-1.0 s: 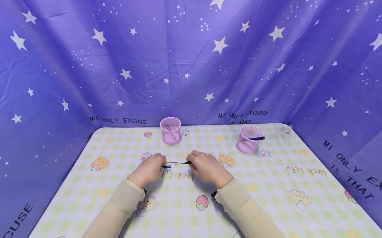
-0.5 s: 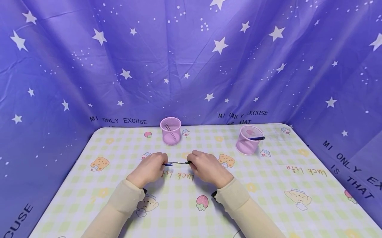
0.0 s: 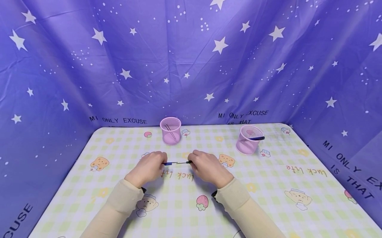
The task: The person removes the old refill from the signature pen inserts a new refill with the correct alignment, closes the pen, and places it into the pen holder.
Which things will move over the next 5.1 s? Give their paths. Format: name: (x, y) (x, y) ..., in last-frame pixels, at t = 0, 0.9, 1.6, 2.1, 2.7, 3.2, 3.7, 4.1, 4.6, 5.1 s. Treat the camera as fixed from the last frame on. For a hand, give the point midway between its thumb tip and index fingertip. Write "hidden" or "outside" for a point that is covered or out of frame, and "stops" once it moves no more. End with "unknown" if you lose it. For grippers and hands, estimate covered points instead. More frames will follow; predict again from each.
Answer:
blue pen barrel: (167, 164) (170, 165) (175, 165) stops
left hand: (167, 166) (170, 167) (176, 168) (177, 168) (179, 168) stops

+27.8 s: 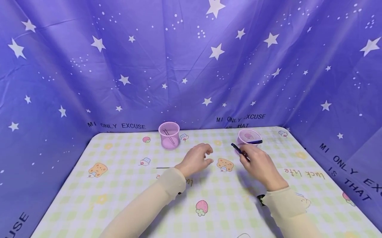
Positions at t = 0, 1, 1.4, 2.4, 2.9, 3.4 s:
signature pen with black cap: (240, 151) (251, 147) (252, 143) (253, 136) (254, 135) (256, 134)
left hand: (217, 157) (233, 153) (238, 151) (245, 146) (247, 145) (248, 142)
right hand: (246, 152) (258, 150) (259, 148) (260, 139) stops

